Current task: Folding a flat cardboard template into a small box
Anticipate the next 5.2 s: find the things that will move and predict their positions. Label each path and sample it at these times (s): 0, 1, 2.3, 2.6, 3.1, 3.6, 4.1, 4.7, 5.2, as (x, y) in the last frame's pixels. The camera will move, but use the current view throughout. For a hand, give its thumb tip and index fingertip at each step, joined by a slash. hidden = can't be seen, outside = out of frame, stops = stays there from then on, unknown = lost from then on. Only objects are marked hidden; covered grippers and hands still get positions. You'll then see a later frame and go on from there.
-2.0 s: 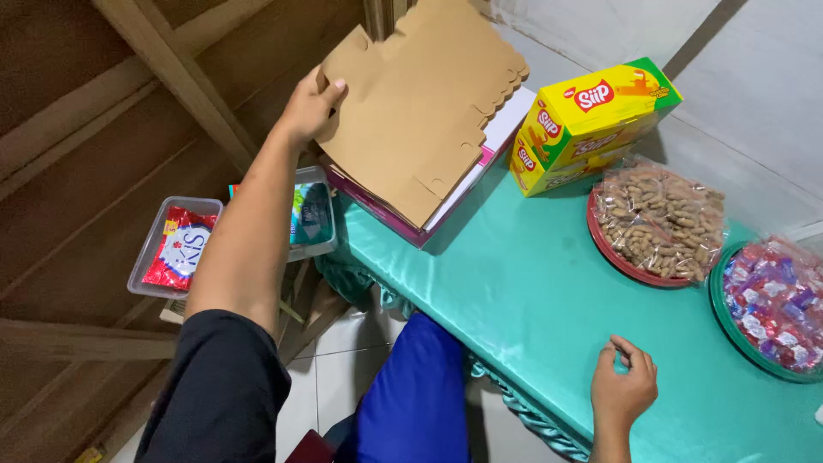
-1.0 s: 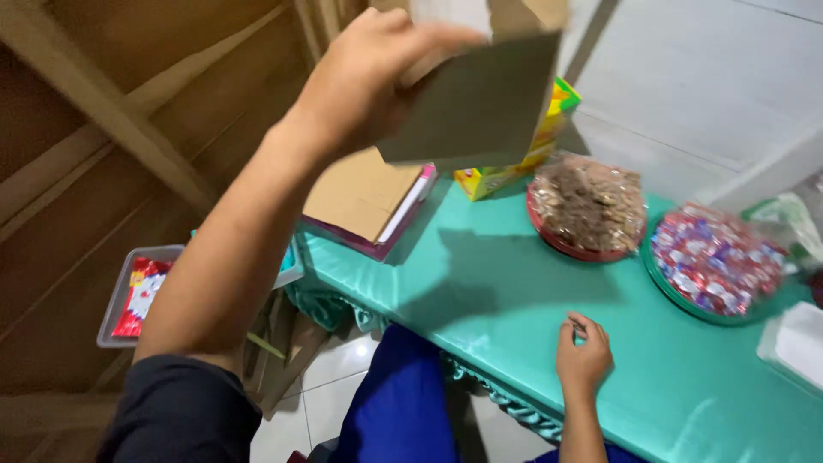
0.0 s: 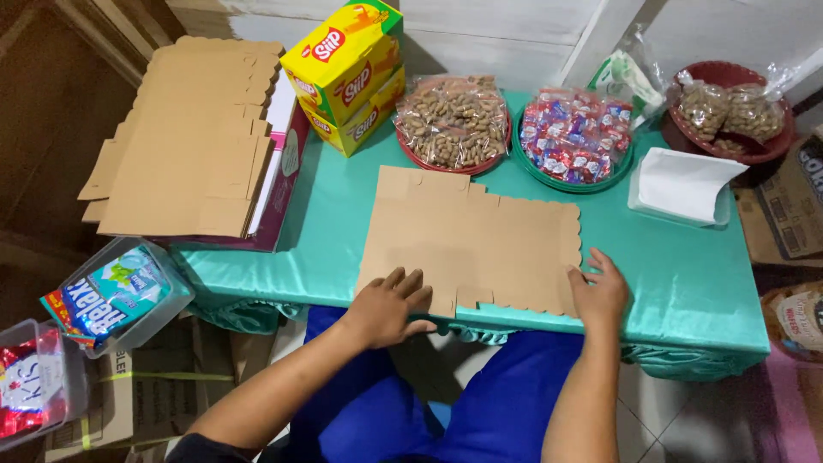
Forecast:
brown cardboard box template: (471, 246) (464, 254) (459, 258) stops
left hand: (435, 327)/(429, 290) (398, 246)/(383, 217) (378, 219)/(372, 175) (381, 206)/(388, 166) (385, 232)/(385, 218) (395, 245)/(392, 214) (370, 236)/(366, 210) (391, 231)/(390, 209) (391, 227)/(387, 205)
right hand: (571, 272)/(593, 249) (508, 255)/(537, 231) (446, 236)/(448, 215) (413, 222)/(406, 207) (413, 221)/(408, 210) (398, 225)/(392, 214) (400, 225)/(391, 215) (439, 205)/(446, 198) (442, 204)/(456, 192)

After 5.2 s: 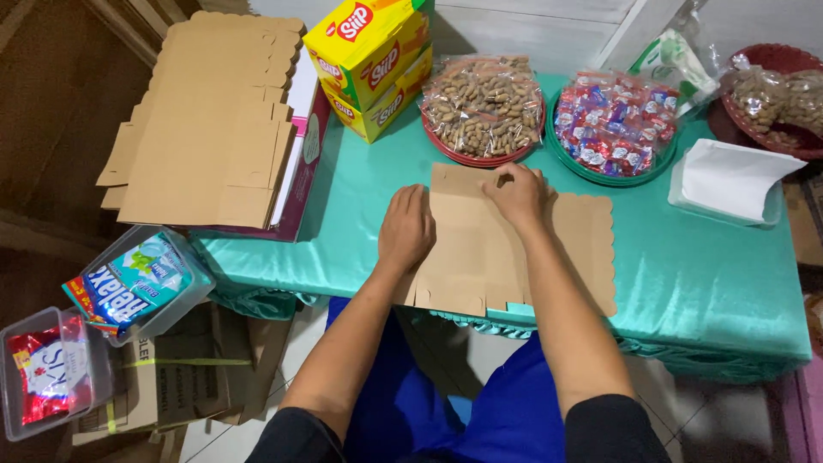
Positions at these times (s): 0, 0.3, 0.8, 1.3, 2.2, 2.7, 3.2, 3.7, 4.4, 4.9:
brown cardboard box template: (498, 248) (497, 248) (500, 249) (501, 247) (491, 239) (491, 240) (491, 242) (491, 242) (492, 241) (485, 235)
left hand: (426, 210)/(422, 186) (417, 204)/(416, 180) (430, 210)/(435, 194) (430, 212)/(434, 193) (445, 203)/(451, 187) (488, 206)/(487, 189) (480, 200)/(489, 188) (488, 204)/(490, 192) (489, 206)/(491, 191) (483, 205)/(481, 186)
right hand: (480, 188)/(495, 175) (467, 208)/(478, 196) (438, 221)/(436, 200) (441, 226)/(446, 202) (472, 217)/(482, 195) (501, 198)/(519, 172) (501, 215)/(501, 197) (492, 216)/(492, 194) (505, 222)/(516, 198) (533, 218)/(536, 199)

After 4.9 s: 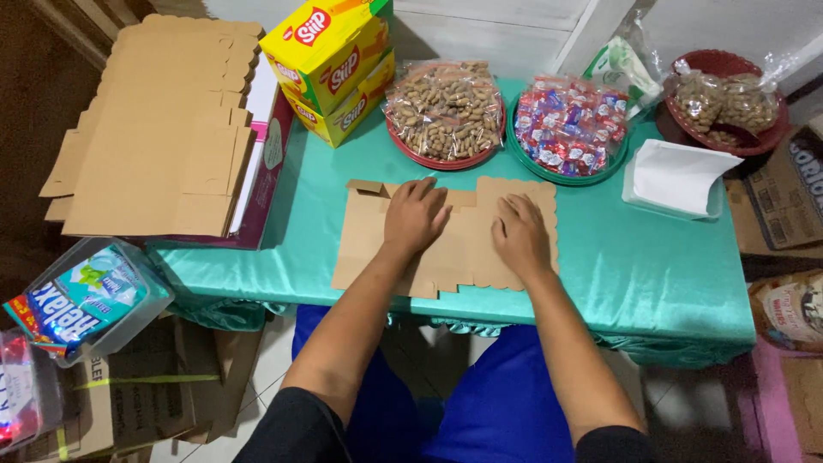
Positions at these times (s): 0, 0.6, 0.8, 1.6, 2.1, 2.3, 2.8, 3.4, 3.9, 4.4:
brown cardboard box template: (450, 238) (441, 234) (441, 234) (438, 237) (439, 237) (439, 237) (426, 237) (413, 238) stops
left hand: (447, 208)/(444, 190) (461, 204)/(462, 195) (461, 204)/(463, 191) (462, 207)/(469, 194) (467, 205)/(470, 193) (464, 206)/(470, 194) (465, 202)/(462, 199) (470, 207)/(474, 197) stops
right hand: (496, 220)/(498, 201) (482, 202)/(488, 177) (480, 191)/(486, 162) (470, 211)/(469, 193) (475, 214)/(485, 194) (505, 215)/(517, 197) (493, 216)/(502, 199) (514, 192)/(507, 172) (491, 217)/(504, 198) (508, 217)/(522, 201)

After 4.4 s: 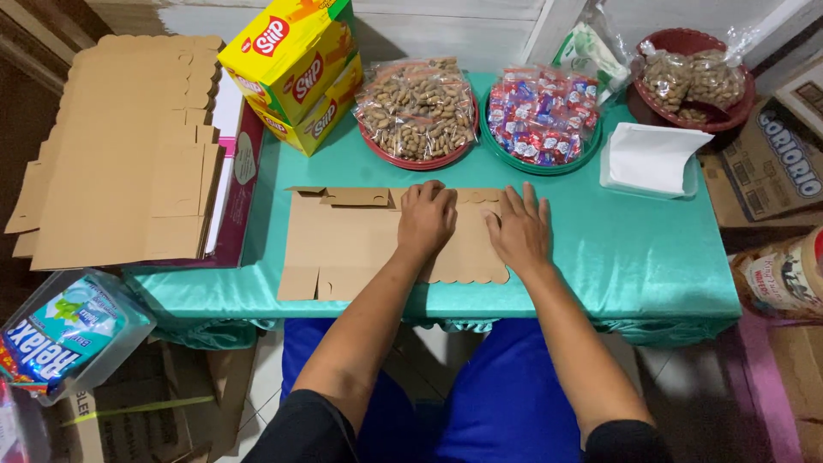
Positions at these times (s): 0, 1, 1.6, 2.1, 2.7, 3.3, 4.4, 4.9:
brown cardboard box template: (396, 240) (451, 231) (449, 227) (453, 227) (453, 226) (450, 230) (455, 224) (454, 221)
left hand: (448, 207)/(452, 198) (372, 265)/(378, 251) (360, 258)/(367, 249) (371, 259)/(373, 254) (358, 266)/(361, 251) (335, 229)/(351, 226) (384, 249)/(376, 231) (387, 249)/(387, 241)
right hand: (488, 212)/(501, 195) (473, 237)/(473, 217) (388, 268)/(390, 233) (385, 280)/(377, 255) (386, 275)/(380, 252) (388, 281)/(393, 254) (398, 269)/(395, 254) (424, 269)/(431, 252)

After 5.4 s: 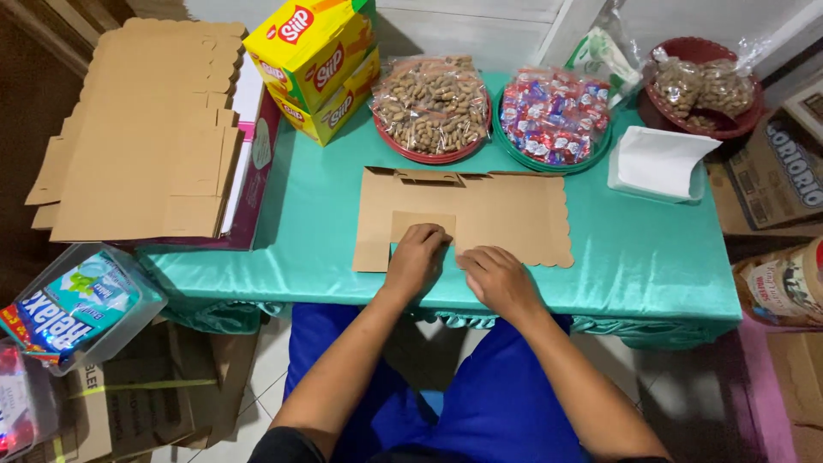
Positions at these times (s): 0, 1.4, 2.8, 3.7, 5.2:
brown cardboard box template: (462, 216) (463, 214) (464, 211) (436, 218) (426, 215)
left hand: (443, 245)/(448, 242) (452, 260)/(459, 244) (483, 256)/(493, 246) (466, 261)/(465, 254) (501, 256)/(503, 253)
right hand: (466, 272)/(460, 263) (486, 258)/(492, 248) (490, 260)/(496, 246) (515, 265)/(517, 255) (515, 263)/(517, 261)

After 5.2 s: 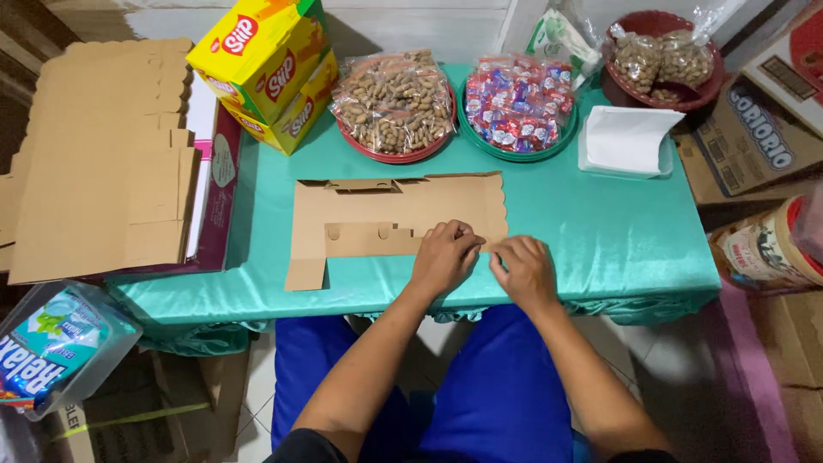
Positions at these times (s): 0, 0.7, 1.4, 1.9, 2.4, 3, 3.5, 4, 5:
brown cardboard box template: (399, 216) (400, 215) (400, 216) (416, 251) (433, 257) (445, 275) (431, 278) stops
left hand: (477, 250)/(479, 246) (477, 250)/(479, 247) (355, 205)/(346, 181) (383, 273)/(357, 248) (415, 244)/(403, 248) (420, 232)/(412, 209) (392, 202)/(396, 181) (419, 216)/(405, 185) (419, 203)/(405, 175)
right hand: (492, 255)/(494, 253) (504, 258)/(509, 253) (491, 246)/(487, 241) (467, 209)/(490, 202) (453, 199)/(470, 173) (454, 220)/(459, 192) (425, 217)/(424, 191) (431, 214)/(438, 185) (426, 199)/(431, 172)

